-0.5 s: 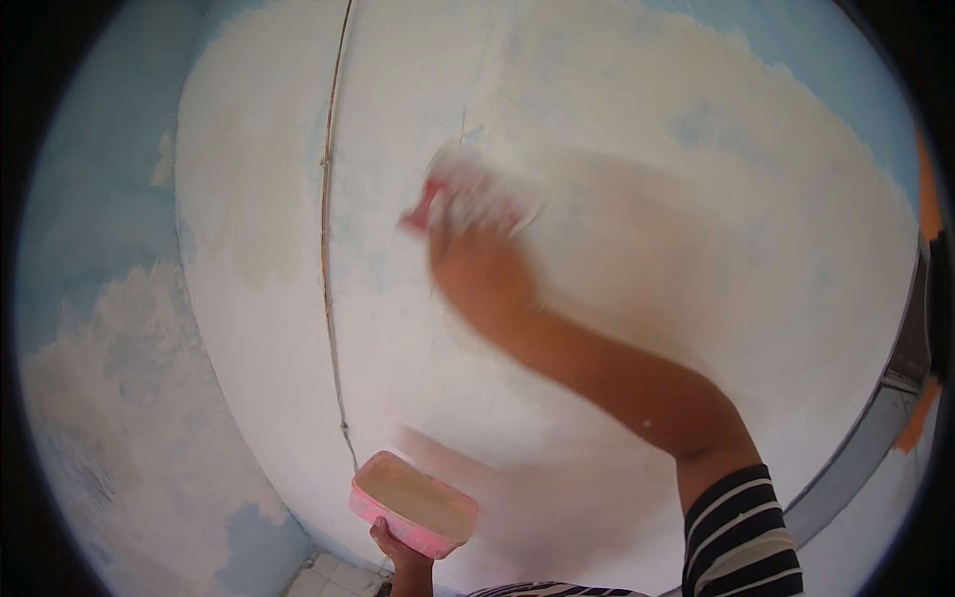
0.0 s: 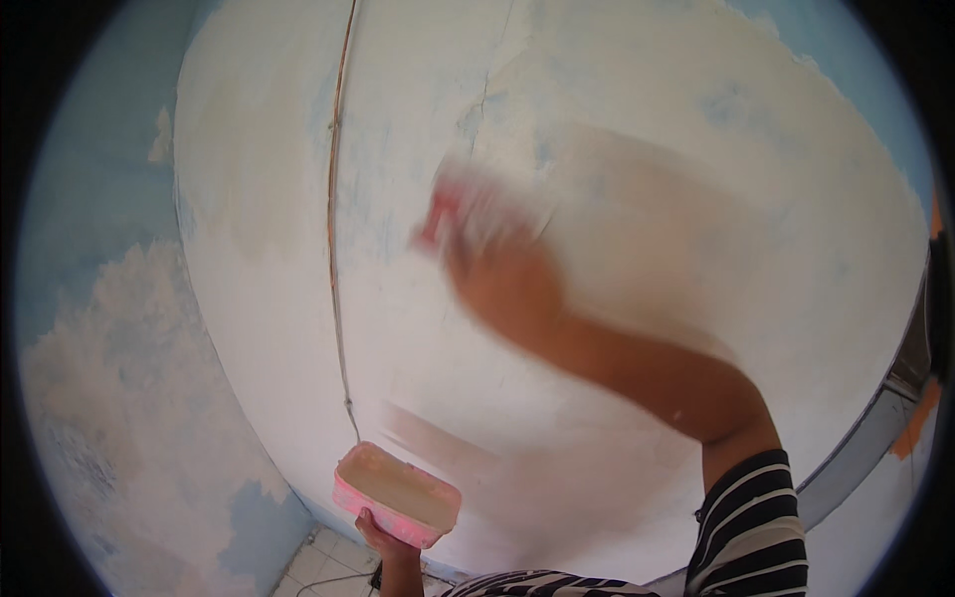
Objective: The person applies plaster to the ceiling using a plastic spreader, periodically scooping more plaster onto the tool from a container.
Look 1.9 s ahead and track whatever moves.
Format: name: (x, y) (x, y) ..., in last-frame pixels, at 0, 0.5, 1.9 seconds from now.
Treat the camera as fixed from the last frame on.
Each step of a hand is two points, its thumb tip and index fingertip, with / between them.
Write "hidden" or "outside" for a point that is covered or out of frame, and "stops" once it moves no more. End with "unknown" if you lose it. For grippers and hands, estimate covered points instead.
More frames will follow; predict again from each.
red plastic spreader: (470, 212) (505, 96) (563, 44)
right hand: (453, 248)/(467, 216) (507, 119)/(511, 92) (597, 73)/(561, 41)

